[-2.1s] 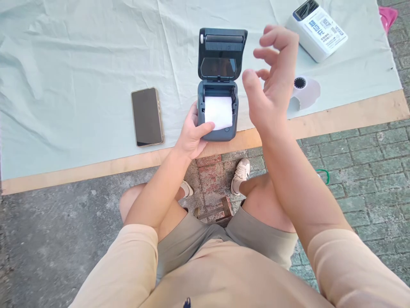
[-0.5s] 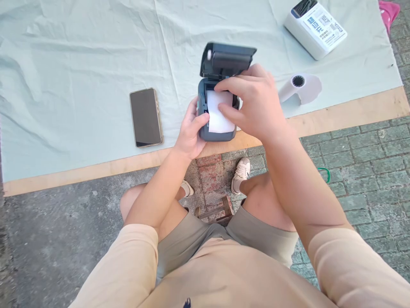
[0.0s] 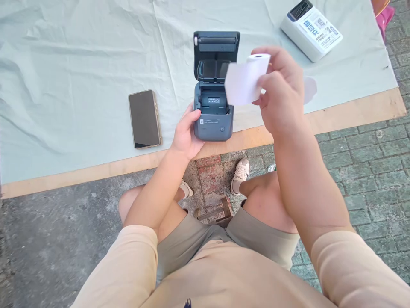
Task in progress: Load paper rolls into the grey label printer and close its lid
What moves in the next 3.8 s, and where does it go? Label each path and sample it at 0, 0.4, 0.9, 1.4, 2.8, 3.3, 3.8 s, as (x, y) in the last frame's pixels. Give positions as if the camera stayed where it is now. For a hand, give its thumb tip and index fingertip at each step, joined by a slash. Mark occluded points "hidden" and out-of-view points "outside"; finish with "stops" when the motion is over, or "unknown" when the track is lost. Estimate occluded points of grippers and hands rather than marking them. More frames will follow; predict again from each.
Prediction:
grey label printer: (214, 103) (212, 103) (212, 103) (213, 102) (216, 108) (213, 113) (212, 113)
white paper roll with narrow core: (255, 75) (253, 89) (247, 97) stops
white paper roll with wide black core: (309, 90) (309, 90) (309, 90) (297, 80) (217, 116) (214, 131) (210, 130)
left hand: (200, 105)/(206, 104) (199, 106)/(204, 105) (199, 107)/(206, 104) (200, 105)/(206, 103) (211, 123)/(207, 105) (192, 105)/(206, 102) (191, 100)/(204, 103)
right hand: (254, 84)/(251, 58) (235, 91)/(242, 82) (256, 94)/(266, 81) (286, 85)/(317, 68) (244, 65)/(248, 39) (211, 113)/(208, 88) (218, 123)/(204, 93)

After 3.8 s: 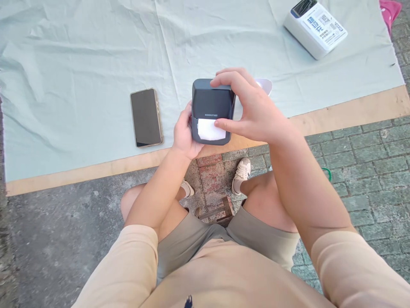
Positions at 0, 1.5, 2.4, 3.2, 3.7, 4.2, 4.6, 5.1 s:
grey label printer: (213, 111) (216, 101) (217, 101) (213, 105) (217, 110) (214, 110) (216, 105) (220, 106)
white paper roll with narrow core: (261, 88) (261, 88) (261, 67) (211, 108) (217, 124) (214, 125) (216, 107) (225, 113)
white paper roll with wide black core: (211, 128) hidden hidden (293, 81) stops
left hand: (192, 98)/(206, 101) (202, 104)/(206, 100) (203, 107)/(205, 98) (206, 107)/(205, 101) (211, 118)/(207, 100) (192, 93)/(211, 100) (191, 97)/(208, 104) (215, 116)/(212, 101)

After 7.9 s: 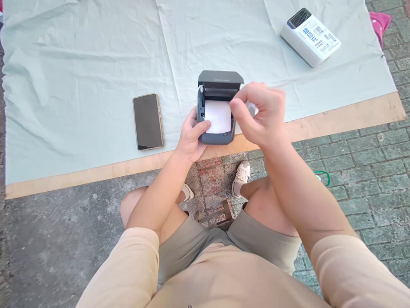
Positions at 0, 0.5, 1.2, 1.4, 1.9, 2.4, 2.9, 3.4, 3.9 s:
white paper roll with narrow core: (251, 109) (251, 109) (251, 109) (251, 109) (251, 109) (251, 109) (251, 109) (251, 79) (213, 104)
white paper roll with wide black core: (218, 115) (219, 132) (218, 116) (219, 115) (246, 87) (295, 78) (291, 83) (286, 87) (282, 92)
left hand: (212, 117)/(208, 108) (208, 119)/(210, 108) (192, 101)/(208, 107) (206, 111)/(209, 107) (202, 109)/(208, 107) (198, 107)/(206, 106) (200, 107)/(208, 108) (203, 109)/(208, 108) (204, 110)/(205, 107)
right hand: (225, 103)/(229, 115) (217, 118)/(212, 94) (225, 86)/(234, 96) (217, 101)/(219, 105) (247, 104)/(247, 72) (271, 86)/(280, 78) (240, 102)/(253, 86) (246, 94)/(252, 64) (220, 103)/(215, 112)

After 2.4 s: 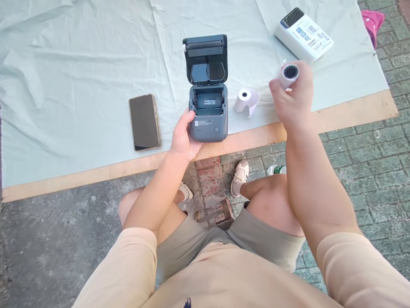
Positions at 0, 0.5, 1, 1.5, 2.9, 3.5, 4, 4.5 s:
grey label printer: (209, 104) (209, 104) (211, 106) (210, 106) (212, 114) (211, 115) (216, 115) (217, 116)
white paper roll with narrow core: (243, 100) (243, 100) (244, 78) (208, 103) (211, 128) (211, 130) (221, 131) (221, 132)
white paper roll with wide black core: (288, 77) (284, 81) (280, 86) (275, 91) stops
left hand: (193, 107)/(202, 106) (195, 107)/(203, 108) (198, 109)/(203, 108) (198, 110)/(200, 107) (209, 125)/(204, 108) (190, 104)/(201, 104) (157, 113)/(134, 112) unknown
right hand: (266, 85)/(274, 77) (235, 102)/(247, 85) (240, 93)/(244, 63) (215, 103)/(210, 112) (228, 82)/(234, 82) (212, 112)/(214, 83) (216, 110)/(223, 85) (217, 112)/(222, 86)

